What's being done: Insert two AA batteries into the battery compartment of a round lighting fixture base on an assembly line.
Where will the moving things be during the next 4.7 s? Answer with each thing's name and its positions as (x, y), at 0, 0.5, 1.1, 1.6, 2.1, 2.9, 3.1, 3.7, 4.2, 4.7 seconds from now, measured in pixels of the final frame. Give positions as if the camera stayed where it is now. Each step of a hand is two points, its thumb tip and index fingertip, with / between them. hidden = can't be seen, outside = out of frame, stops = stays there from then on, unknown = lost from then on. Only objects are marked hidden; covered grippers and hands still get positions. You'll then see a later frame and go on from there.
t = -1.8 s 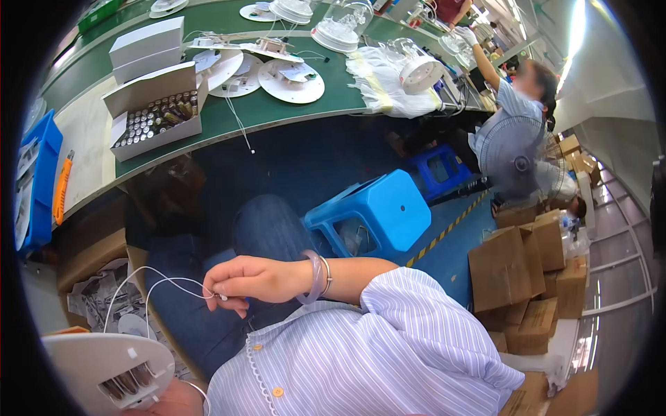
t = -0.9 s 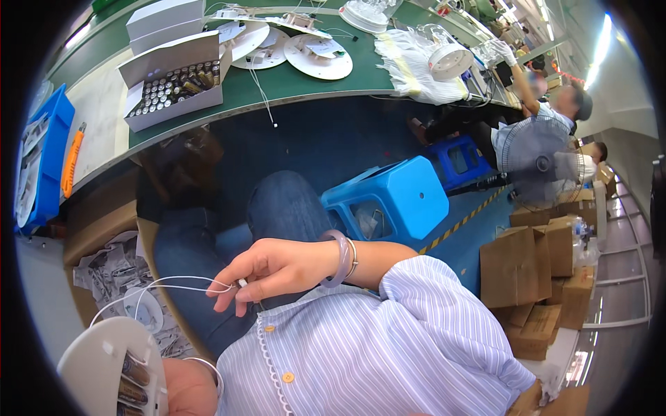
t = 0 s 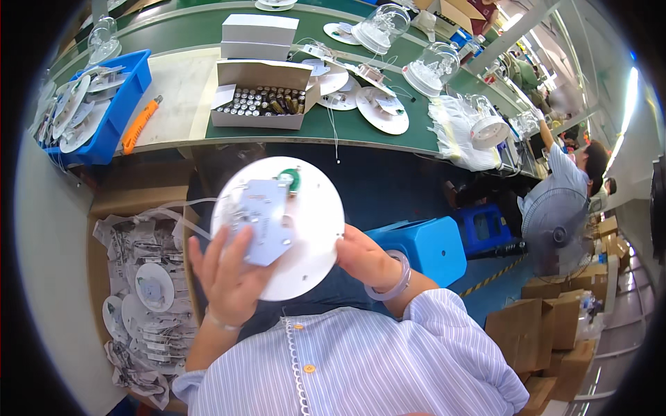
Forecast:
round white lamp base: (278, 228) (392, 25) (361, 71) stops
round white lamp base: (155, 287) (155, 287) (155, 287) (156, 281) (158, 283) (165, 280) (146, 275) (178, 221) (245, 222) (262, 224)
gold and blue AA battery: hidden hidden hidden hidden hidden (292, 94) (293, 86) (291, 75) (279, 191) (269, 235)
gold and blue AA battery: hidden hidden hidden hidden hidden hidden (296, 95) (292, 84) (295, 201) hidden
left hand: (264, 262)/(263, 263) (241, 272)/(232, 258) (230, 276)/(223, 259) (159, 283)/(146, 270) (190, 305)/(178, 293) (172, 285)/(147, 281) (145, 277)/(135, 279) (145, 258)/(158, 232) (221, 241)/(233, 218) (238, 244)/(250, 223)
right hand: (326, 237)/(295, 217) (425, 47)/(409, 35) (378, 79)/(362, 82) (353, 96)/(343, 103) (287, 100)/(287, 87) (291, 100)/(292, 90) (295, 84)/(298, 76) (301, 72)/(298, 71) (288, 179)/(275, 182) (274, 241)/(266, 230)

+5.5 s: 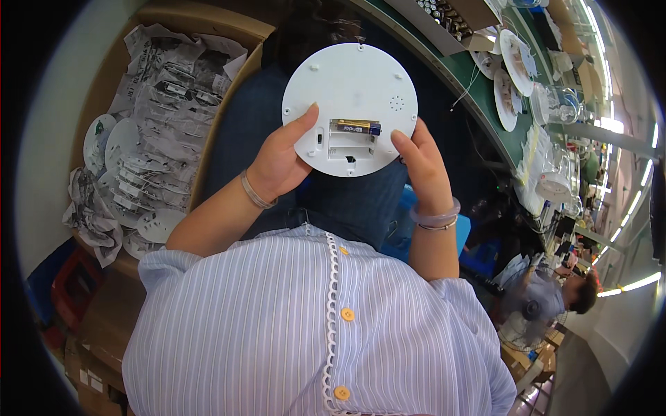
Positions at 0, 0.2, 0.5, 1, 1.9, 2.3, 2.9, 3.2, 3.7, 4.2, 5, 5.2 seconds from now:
round white lamp base: (350, 109) (350, 114) (346, 118) (345, 117) (346, 118) (346, 119) (352, 119) (364, 111) (358, 103) (348, 92) (328, 93) (331, 92)
gold and blue AA battery: (355, 127) (356, 130) (351, 133) (348, 132) (350, 131) (352, 132) (358, 130) (360, 124) (354, 120) (341, 105) (328, 100) (334, 101)
gold and blue AA battery: hidden hidden hidden hidden (376, 138) (373, 149) (358, 141) (359, 138) (355, 134) (344, 121) (329, 112) (336, 114)
left hand: (308, 102)/(337, 96) (314, 111)/(337, 104) (314, 118)/(333, 110) (307, 114)/(327, 108) (316, 114)/(336, 109) (319, 116)/(338, 113) (340, 147)/(346, 115) (339, 136)/(338, 106) (338, 131)/(322, 101) (324, 113)/(315, 85) (295, 95)/(311, 89) (297, 95)/(315, 90)
right hand: (393, 132)/(394, 111) (382, 130)/(383, 113) (373, 131)/(382, 114) (378, 134)/(393, 116) (370, 145)/(383, 125) (361, 157)/(377, 140) (378, 145)/(398, 114) (391, 134)/(389, 117) (384, 133)/(384, 119) (408, 102)/(411, 83) (454, 15)/(458, 16) (446, 50)/(441, 36)

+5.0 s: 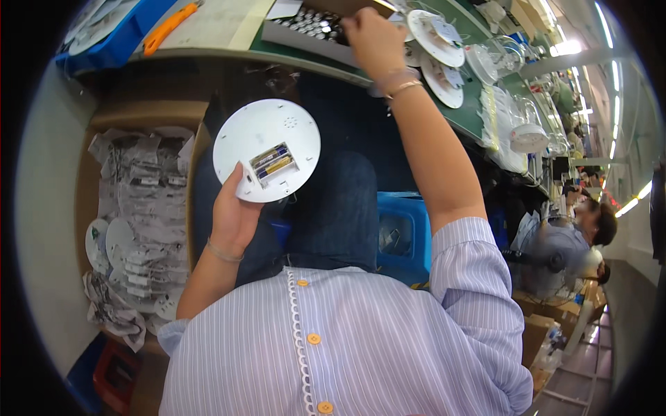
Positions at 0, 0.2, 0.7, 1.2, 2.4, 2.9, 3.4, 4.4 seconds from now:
round white lamp base: (266, 150) (270, 148) (278, 151) (278, 147) (48, 207) hidden hidden (248, 6)
gold and blue AA battery: (270, 156) (274, 156) (282, 159) (284, 160) (61, 231) hidden hidden hidden
gold and blue AA battery: (274, 166) (280, 166) (288, 171) (289, 172) (79, 239) hidden hidden hidden
gold and blue AA battery: hidden (346, 75) (293, 182) (290, 183) (97, 248) hidden hidden hidden
left hand: (238, 164)/(253, 151) (240, 163)/(256, 151) (247, 166)/(265, 154) (253, 172)/(264, 157) (64, 292)/(47, 234) unknown
right hand: (351, 24)/(356, 22) (345, 68)/(335, 58) (311, 168)/(316, 131) (300, 172)/(311, 143) (282, 259)/(267, 257) (276, 357)/(247, 347) (221, 346)/(178, 322) (345, 159)/(330, 152)

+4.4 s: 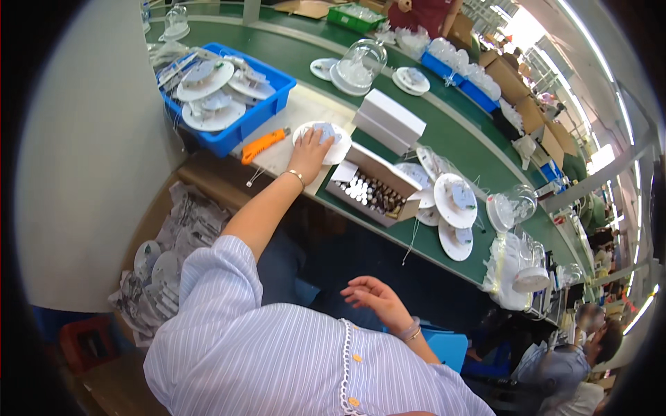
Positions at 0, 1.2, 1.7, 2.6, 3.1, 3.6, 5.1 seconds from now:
round white lamp base: (322, 142) (324, 139) (324, 139) (324, 139) (327, 143) (303, 130) (370, 295)
orange utility knife: (264, 145) (369, 146) (437, 69) (443, 34) hidden hidden hidden
left hand: (319, 155)/(332, 137) (368, 157)/(382, 131) (294, 144)/(292, 131) (291, 151)/(289, 142) (312, 146)/(294, 135) (299, 122)/(295, 117) (353, 292)/(360, 245)
right hand: (358, 293)/(351, 284) (369, 179)/(361, 173) (430, 65)/(423, 74) (426, 48)/(424, 50) (422, 245)/(440, 200) (435, 302)/(439, 278) (396, 299)/(401, 284)

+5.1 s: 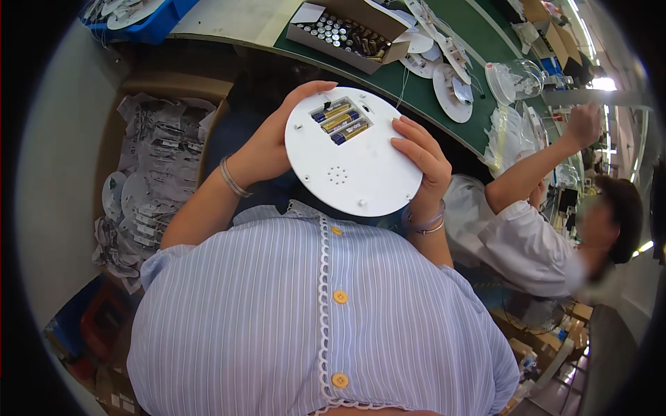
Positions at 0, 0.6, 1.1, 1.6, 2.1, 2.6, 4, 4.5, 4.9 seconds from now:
round white lamp base: (354, 151) (368, 110) (488, 71) (479, 78) (477, 85) stops
round white lamp base: (134, 193) (134, 193) (134, 193) (134, 193) (134, 193) (134, 193) (133, 189) (152, 105) (272, 100)
left hand: (331, 151)/(333, 88) (309, 118)/(328, 114) (309, 127)/(320, 95) unknown
right hand: (389, 159)/(395, 138) (406, 137)/(400, 119) (491, 97)/(486, 88) (478, 95)/(471, 85) (471, 106)/(470, 104) (449, 110)/(444, 105) (376, 48)/(381, 36) (379, 31)/(388, 25) (404, 21)/(395, 22)

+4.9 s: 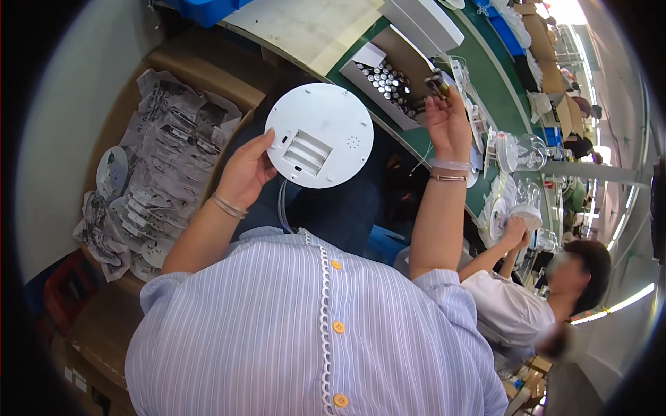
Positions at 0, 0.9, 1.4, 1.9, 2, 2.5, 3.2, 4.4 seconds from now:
round white lamp base: (318, 135) (365, 167) (398, 196) (388, 207) (394, 208) (401, 207) (399, 191) (373, 196)
gold and blue AA battery: (440, 85) (440, 180) (429, 216) (433, 221) (441, 226) (429, 225) (405, 203) (381, 209)
bunch of gold and blue AA batteries: (436, 92) (442, 209) (434, 225) (433, 243) (433, 246) (439, 240) (444, 238) hidden
left hand: (267, 132)/(279, 132) (328, 144)/(347, 148) (388, 182)/(387, 186) (395, 204)/(391, 196) (399, 209)/(395, 198) (406, 203)/(400, 200) (399, 198)/(397, 189) (377, 208)/(375, 200)
right hand: (450, 89)/(442, 86) (448, 181)/(431, 168) (425, 219)/(421, 206) (434, 229)/(428, 221) (443, 231)/(431, 222) (430, 234)/(430, 223) (435, 226)/(438, 219) (392, 219)/(396, 215)

